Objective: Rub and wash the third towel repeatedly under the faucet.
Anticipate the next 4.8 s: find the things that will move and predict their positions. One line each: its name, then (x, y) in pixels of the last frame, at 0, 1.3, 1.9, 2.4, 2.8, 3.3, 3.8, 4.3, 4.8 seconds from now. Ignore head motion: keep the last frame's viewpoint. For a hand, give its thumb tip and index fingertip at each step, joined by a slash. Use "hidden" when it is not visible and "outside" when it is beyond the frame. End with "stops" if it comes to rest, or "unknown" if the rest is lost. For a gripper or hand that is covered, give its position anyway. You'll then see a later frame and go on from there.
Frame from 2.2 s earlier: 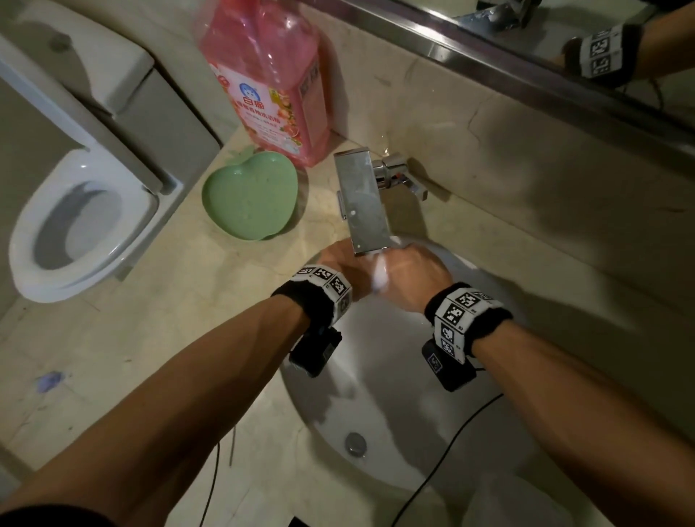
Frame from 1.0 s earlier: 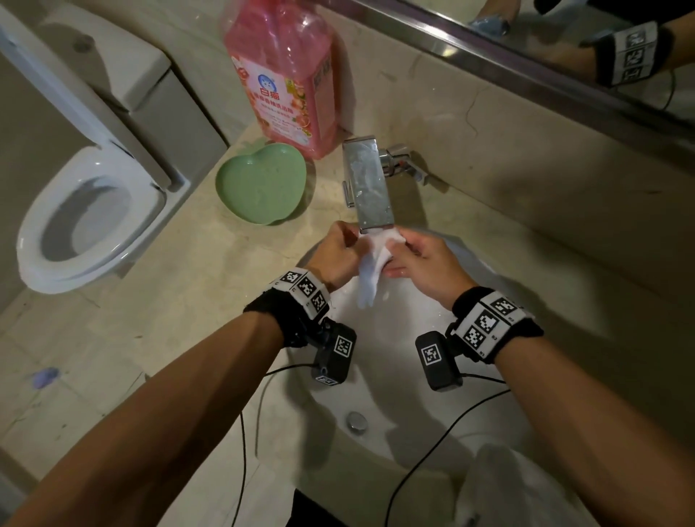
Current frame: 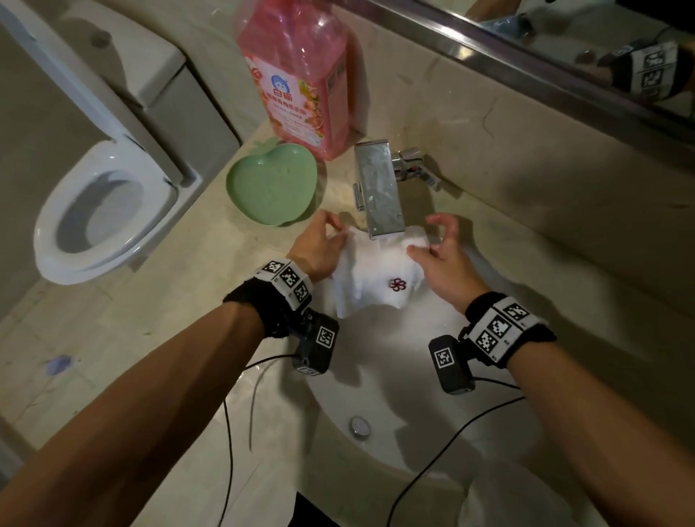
small white towel with red flower: (376, 271) (378, 258) (391, 262) (393, 262) (390, 256) (369, 267) (378, 270) (387, 270) (398, 268)
left hand: (345, 228)/(342, 230) (362, 280)/(366, 226) (377, 277)/(382, 245) (387, 262)/(384, 254) (387, 274)/(388, 249) (374, 284)/(357, 271) (372, 279)/(367, 243) (364, 280)/(360, 253) (381, 259)/(386, 256)
right hand: (408, 249)/(427, 221) (371, 278)/(374, 246) (383, 286)/(385, 258) (393, 269)/(399, 270) (385, 279)/(394, 251) (389, 281)/(383, 275) (398, 266)/(394, 253) (409, 258)/(406, 245) (416, 235)/(405, 227)

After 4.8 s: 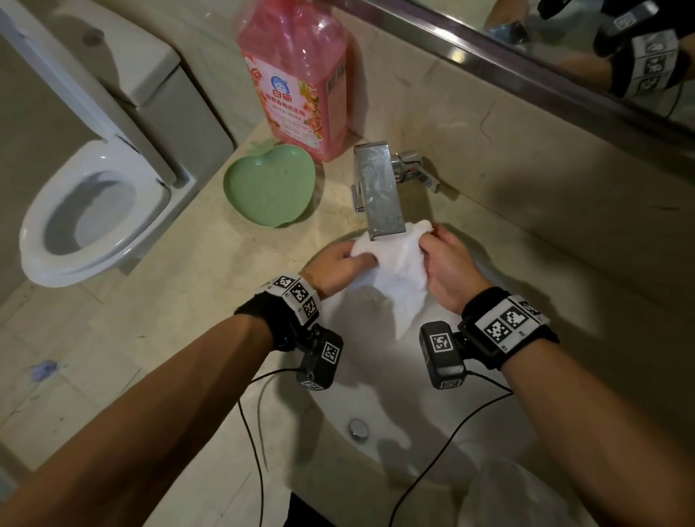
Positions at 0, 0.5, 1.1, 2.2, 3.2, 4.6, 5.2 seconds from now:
small white towel with red flower: (396, 269) (395, 277) (384, 275) (348, 262) (401, 270) (377, 256) (391, 268)
left hand: (380, 260)/(385, 257) (384, 267)/(380, 247) (346, 244)/(341, 247) (341, 228)/(335, 241) (382, 261)/(394, 243) (377, 275)/(371, 232) (377, 242)/(360, 226)
right hand: (414, 237)/(403, 228) (413, 270)/(404, 262) (401, 268)/(409, 248) (355, 252)/(362, 243) (381, 288)/(387, 258) (384, 270)/(389, 233) (414, 271)/(413, 247)

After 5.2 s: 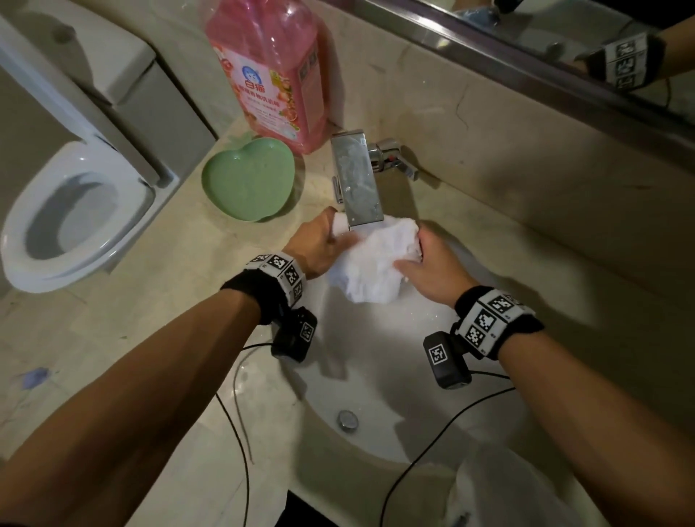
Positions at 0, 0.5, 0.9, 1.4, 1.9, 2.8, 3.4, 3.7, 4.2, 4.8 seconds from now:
small white towel with red flower: (375, 259) (358, 254) (373, 253) (365, 247) (375, 245) (372, 245) (364, 250) (375, 250) (381, 256) (374, 267)
left hand: (359, 232)/(342, 217) (322, 251)/(330, 235) (364, 274)/(353, 237) (348, 272)/(342, 236) (372, 251)/(375, 241) (369, 260)/(361, 217) (351, 249)/(324, 239) (358, 238)/(366, 250) (354, 236)/(368, 233) (334, 222)/(337, 237)
right hand: (397, 261)/(395, 236) (394, 245)/(375, 237) (400, 251)/(372, 235) (368, 258)/(368, 240) (359, 270)/(363, 236) (363, 263)/(371, 233) (367, 256)/(369, 237) (367, 264)/(380, 257) (394, 227)/(393, 237) (438, 221)/(429, 227)

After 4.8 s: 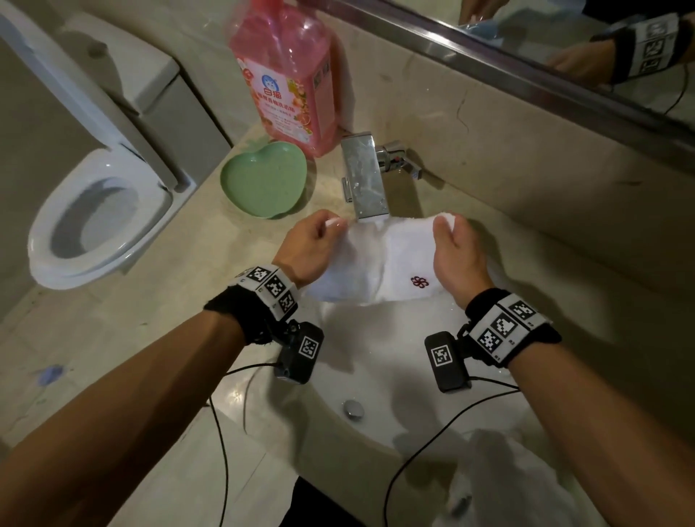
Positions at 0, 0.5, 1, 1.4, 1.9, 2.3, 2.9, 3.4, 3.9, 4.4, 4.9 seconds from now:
small white towel with red flower: (380, 260) (347, 264) (373, 249) (388, 257) (371, 243) (378, 243) (382, 245) (385, 245) (366, 244) (374, 240) (374, 247)
left hand: (343, 216)/(345, 231) (322, 220)/(319, 235) (364, 254)/(376, 243) (367, 243)/(362, 236) (366, 240)/(369, 236) (376, 274)/(375, 239) (366, 247)/(359, 237) (384, 257)/(374, 245) (366, 262)/(351, 240) (369, 247)/(358, 228) (356, 224)/(347, 222)
right hand: (441, 217)/(433, 223) (378, 221)/(369, 226) (365, 256)/(368, 234) (402, 238)/(392, 233) (358, 251)/(364, 223) (391, 247)/(383, 220) (363, 258)/(375, 253) (381, 260)/(382, 243) (358, 270)/(377, 235) (373, 249)/(386, 227) (388, 244)/(386, 233)

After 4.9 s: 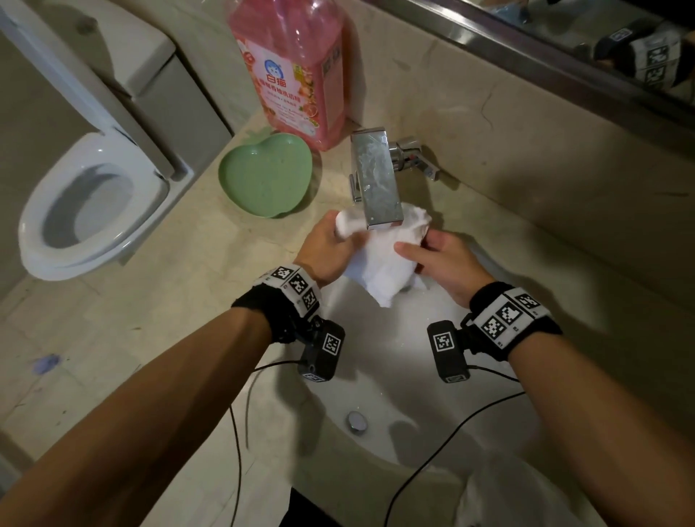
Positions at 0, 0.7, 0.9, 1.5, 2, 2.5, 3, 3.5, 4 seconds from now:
small white towel with red flower: (383, 252) (372, 254) (376, 249) (369, 261) (372, 257) (386, 250) (383, 248) (386, 254) (373, 248)
left hand: (365, 227)/(354, 225) (382, 265)/(384, 242) (379, 252)/(378, 236) (351, 250)/(352, 225) (338, 250)/(345, 234) (397, 286)/(393, 248) (373, 257)/(379, 230) (383, 253)/(378, 241) (366, 271)/(350, 231)
right hand: (398, 250)/(396, 237) (401, 237)/(395, 240) (405, 237)/(399, 243) (402, 249)/(384, 233) (391, 263)/(390, 240) (402, 241)/(399, 225) (369, 281)/(368, 251) (385, 255)/(383, 248) (373, 266)/(367, 245)

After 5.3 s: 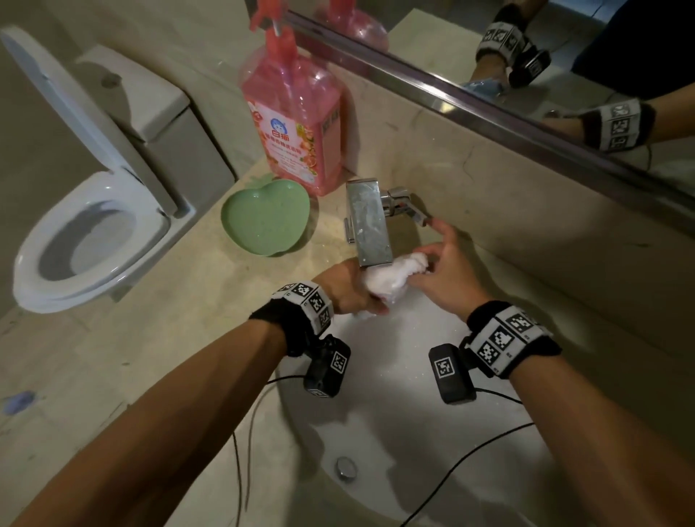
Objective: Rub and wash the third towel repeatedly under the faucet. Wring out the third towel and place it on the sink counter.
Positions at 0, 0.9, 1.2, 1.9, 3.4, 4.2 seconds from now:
small white towel with red flower: (391, 277) (375, 359) (369, 348) (388, 367) (385, 372) (374, 388)
left hand: (385, 313)/(385, 284) (348, 332)/(368, 308) (346, 347)/(354, 318) (365, 352)/(377, 322) (348, 381)/(366, 319) (354, 392)/(362, 379)
right hand: (405, 276)/(427, 223) (343, 403)/(353, 361) (351, 382)/(371, 356) (374, 399)/(393, 374) (345, 386)/(345, 366) (376, 397)/(382, 404)

